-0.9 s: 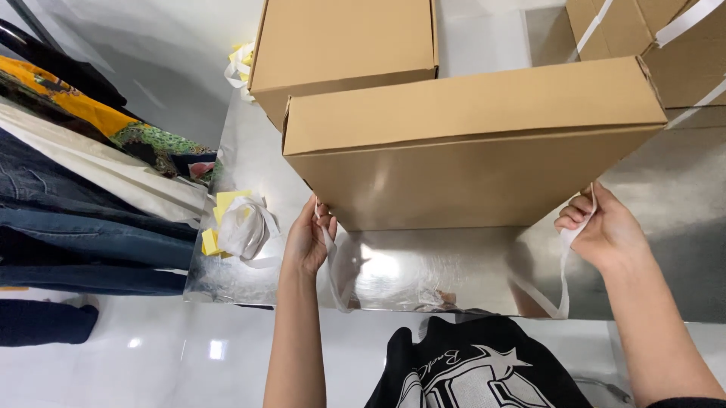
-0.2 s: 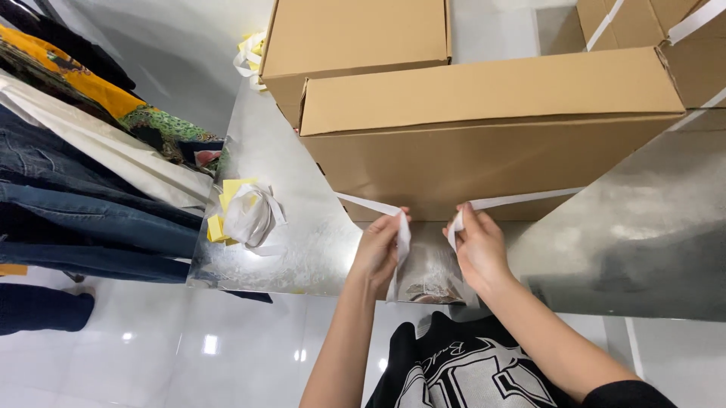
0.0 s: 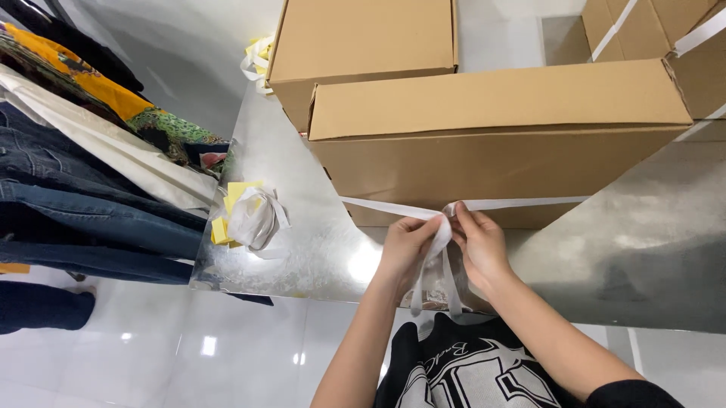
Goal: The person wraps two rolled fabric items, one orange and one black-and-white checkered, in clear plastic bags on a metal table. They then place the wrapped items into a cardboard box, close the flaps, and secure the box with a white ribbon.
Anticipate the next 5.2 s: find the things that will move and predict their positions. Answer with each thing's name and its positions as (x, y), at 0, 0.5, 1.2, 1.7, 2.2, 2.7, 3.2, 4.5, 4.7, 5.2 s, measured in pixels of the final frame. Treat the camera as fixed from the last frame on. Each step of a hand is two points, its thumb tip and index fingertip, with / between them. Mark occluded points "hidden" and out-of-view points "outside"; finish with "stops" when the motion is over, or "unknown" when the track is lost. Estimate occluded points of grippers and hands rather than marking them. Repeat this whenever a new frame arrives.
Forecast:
white ribbon: (440, 220) (455, 222) (440, 232) (446, 230) (449, 227) (446, 226) (458, 213) (453, 204) (451, 203) (463, 199)
left hand: (443, 222)/(441, 227) (458, 223)/(455, 231) (439, 233)/(443, 223) (441, 237)/(440, 233) (437, 236)/(440, 232) (423, 243)/(430, 256) (465, 184)/(487, 187) (448, 193)/(462, 183) (459, 201)/(453, 196) outside
right hand: (456, 200)/(453, 211) (457, 208)/(453, 215) (459, 237)/(458, 239) (472, 239)/(463, 236) (479, 231)/(473, 235) (462, 221)/(467, 225) (466, 216)/(465, 216) (459, 209)/(458, 216) (464, 209)/(462, 215) (464, 203)/(463, 208)

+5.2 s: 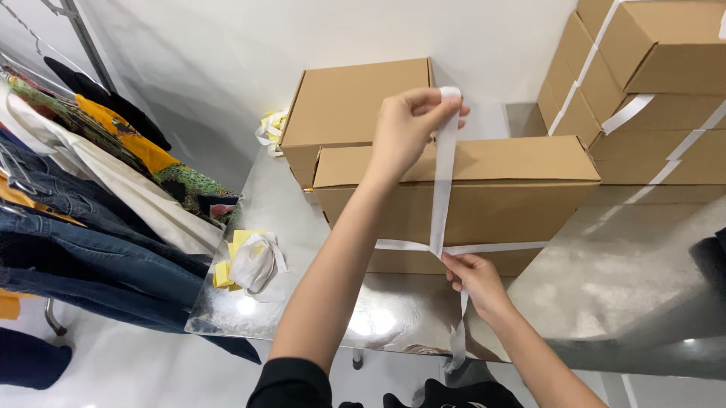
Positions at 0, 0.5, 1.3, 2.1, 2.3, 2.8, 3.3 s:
left hand: (470, 104)/(461, 98) (432, 123)/(412, 129) (439, 242)/(434, 226) (443, 168)/(430, 163) (446, 160)/(430, 159) (442, 157)/(420, 155) (474, 197)/(449, 143)
right hand: (442, 254)/(442, 260) (442, 254)/(442, 266) (439, 259)/(439, 265) (442, 270)/(438, 271) (432, 271)/(427, 272) (428, 260)/(422, 268) (426, 264)/(423, 271)

